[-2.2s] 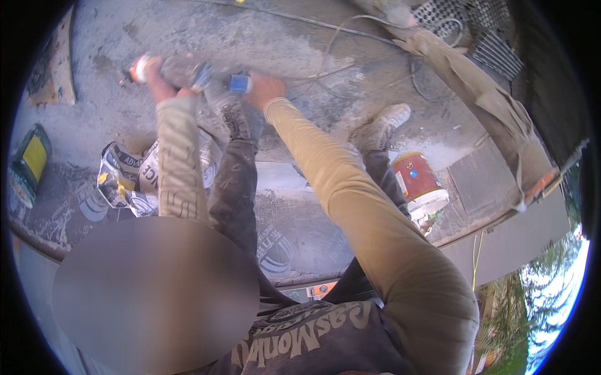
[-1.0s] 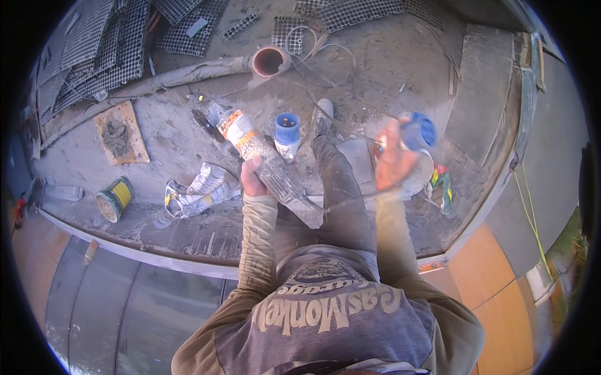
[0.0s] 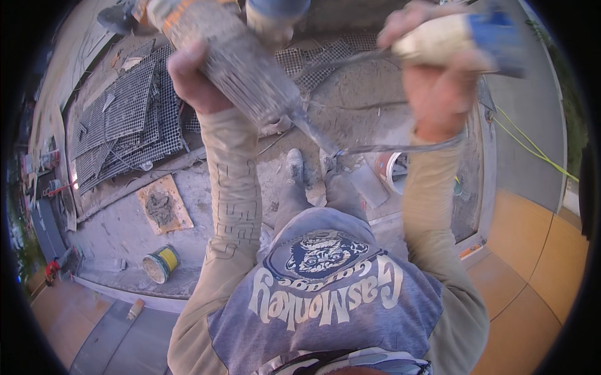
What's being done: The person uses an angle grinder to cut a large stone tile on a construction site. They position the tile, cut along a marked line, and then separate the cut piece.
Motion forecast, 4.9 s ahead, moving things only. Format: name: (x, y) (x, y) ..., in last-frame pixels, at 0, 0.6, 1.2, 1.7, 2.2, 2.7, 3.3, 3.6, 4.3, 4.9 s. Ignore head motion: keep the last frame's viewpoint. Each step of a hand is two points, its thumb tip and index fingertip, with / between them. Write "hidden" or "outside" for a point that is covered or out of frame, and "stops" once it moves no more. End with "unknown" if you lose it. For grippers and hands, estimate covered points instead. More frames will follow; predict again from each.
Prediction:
orange and grey angle grinder: (211, 45) (307, 27) (325, 74) (346, 100) (357, 112) (352, 118) (350, 118) (347, 117) (333, 110) (334, 117)
blue and white pinned plug: (275, 17) (358, 15) (352, 94) (359, 134) (360, 147) (352, 149) (348, 148) (343, 147) (329, 143) (338, 148)
blue and white extension cord socket: (460, 42) (369, 119) (419, 167) (397, 172) (393, 173) (384, 172) (374, 168) (365, 164) (354, 161) (349, 159)
left hand: (195, 45)/outside (295, 18)/(322, 7) (328, 73)/(341, 74) (347, 110)/(359, 113) (357, 128)/(364, 127) (353, 131)/(358, 131) (348, 132)/(355, 132) (345, 125)/(352, 133) (332, 106)/(338, 113) (334, 117)/(340, 123)
right hand: (503, 79)/(440, 12) (349, 125)/(360, 124) (413, 173)/(407, 168) (394, 182)/(396, 172) (393, 183)/(392, 178) (384, 181)/(381, 183) (375, 177)/(375, 179) (363, 172)/(365, 176) (350, 170)/(357, 170) (349, 167)/(354, 164)

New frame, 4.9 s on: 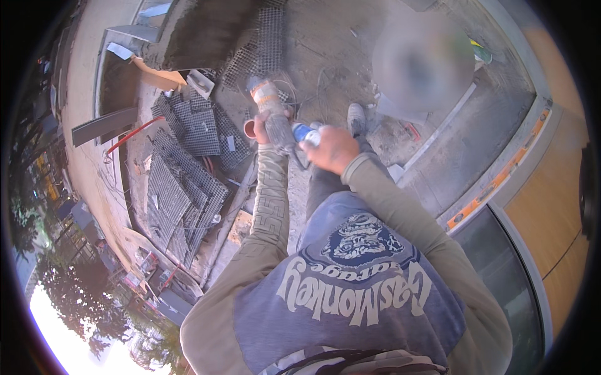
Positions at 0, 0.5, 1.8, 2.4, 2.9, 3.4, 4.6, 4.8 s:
orange and grey angle grinder: (270, 109) (283, 92) (278, 71) (273, 71) (273, 74) (341, 46) outside outside
blue and white pinned plug: (297, 129) (315, 133) hidden hidden (370, 85) stops
blue and white extension cord socket: (308, 136) (323, 142) (376, 80) (379, 89) (381, 95) hidden hidden hidden
left hand: (267, 111)/(283, 105) (282, 98)/(296, 98) (283, 73)/(285, 77) (278, 72)/(280, 77) (282, 77)/(284, 80) (361, 59)/(354, 59) (231, 21)/(234, 22) (199, 49)/(201, 49)
right hand: (309, 146)/(322, 132) (318, 150)/(328, 143) (372, 80)/(376, 87) (374, 82)/(381, 88) (382, 101)/(392, 103) (352, 90)/(361, 55) outside outside

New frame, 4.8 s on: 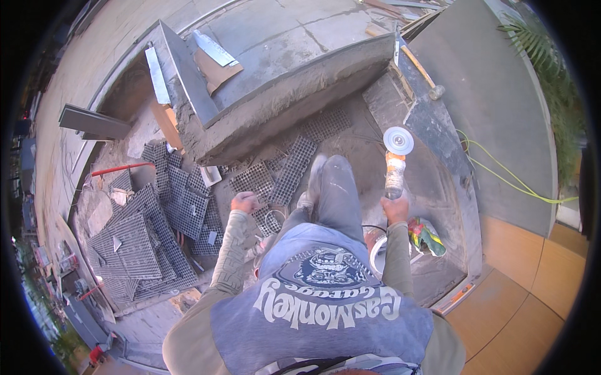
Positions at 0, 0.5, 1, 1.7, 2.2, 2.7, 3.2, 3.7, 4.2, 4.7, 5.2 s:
orange and grey angle grinder: (395, 171) (378, 103) (380, 71) (382, 49) (383, 19) (327, 11) (309, 14) (315, 28) (297, 38) (286, 55) (295, 59)
left hand: (255, 198)/(253, 194) (210, 113)/(211, 113) (177, 54)/(179, 55) outside outside (327, 7)/(327, 23) (312, 15)/(312, 23) (323, 27)/(324, 32) (302, 41)/(303, 45) (287, 62)/(287, 66) (295, 63)/(296, 68)
right hand: (383, 199)/(393, 190) (372, 126)/(380, 119) (372, 88)/(378, 87) (369, 57)/(379, 63) (356, 16)/(368, 26) (296, 5)/(310, 25) (281, 8)/(289, 28) (225, 130)/(225, 135) (180, 182)/(178, 187) (258, 59)/(281, 62) (269, 67)/(291, 64)

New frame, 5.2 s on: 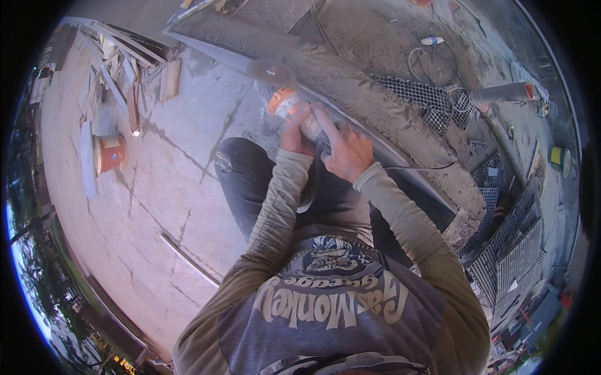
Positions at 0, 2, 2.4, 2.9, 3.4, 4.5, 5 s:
orange and grey angle grinder: (296, 111) (292, 111) (305, 116) (323, 127) (333, 132) (328, 131) (327, 133)
left hand: (305, 108)/(310, 104) (287, 97)/(296, 93) (301, 102)/(308, 97) (320, 116)/(329, 111) (322, 118)/(330, 114) (324, 119)/(333, 116) (324, 120)/(334, 117)
right hand: (331, 152)/(319, 106) (327, 150)/(306, 106) (340, 156)/(320, 113) (358, 174)/(344, 129) (362, 179)/(348, 135) stops

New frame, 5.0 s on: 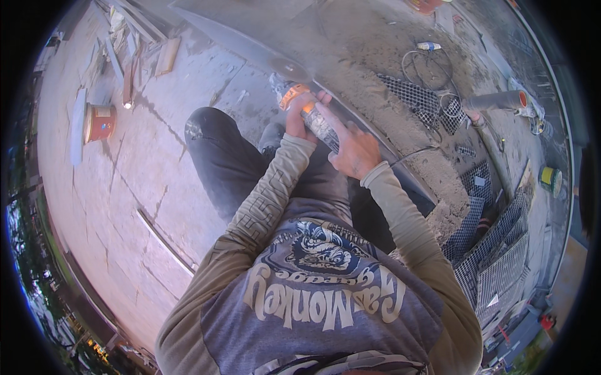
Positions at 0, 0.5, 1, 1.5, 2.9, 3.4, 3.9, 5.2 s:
orange and grey angle grinder: (304, 107) (305, 106) (307, 108) (313, 110) (302, 107) (296, 98) (313, 111) (263, 72)
left hand: (304, 95)/(315, 95) (306, 95)/(316, 95) (308, 98)/(317, 96) (316, 101)/(322, 98) (304, 99)/(314, 93) (297, 88)/(305, 85) (318, 102)/(324, 96) (263, 63)/(273, 60)
right hand: (337, 153)/(324, 106) (341, 153)/(325, 105) (341, 156)/(328, 108) (346, 158)/(332, 111) (336, 157)/(324, 111) (330, 143)/(315, 98) (345, 157)/(333, 111) (292, 111)/(278, 69)

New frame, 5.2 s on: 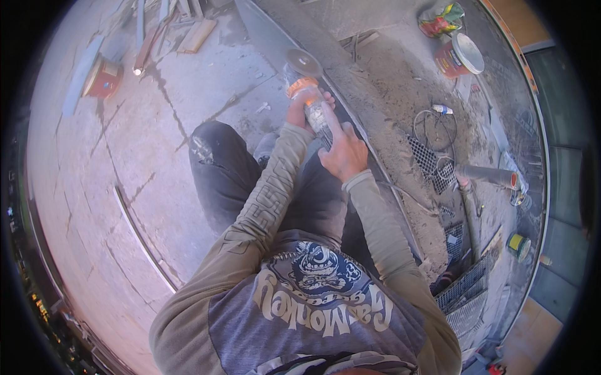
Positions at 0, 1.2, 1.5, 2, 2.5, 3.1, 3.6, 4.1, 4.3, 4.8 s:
orange and grey angle grinder: (310, 101) (261, 11) (218, 15) (227, 1) (222, 3) (229, 7) (234, 11) stops
left hand: (311, 91)/(320, 90) outside (205, 5)/(216, 8) (229, 2)/(235, 7) outside/(233, 2) (232, 3)/(241, 6) stops
right hand: (326, 151)/(329, 106) (360, 34)/(351, 14) (458, 31)/(448, 21) (265, 13)/outside (241, 23)/outside (243, 31)/outside (251, 36)/(245, 5) stops

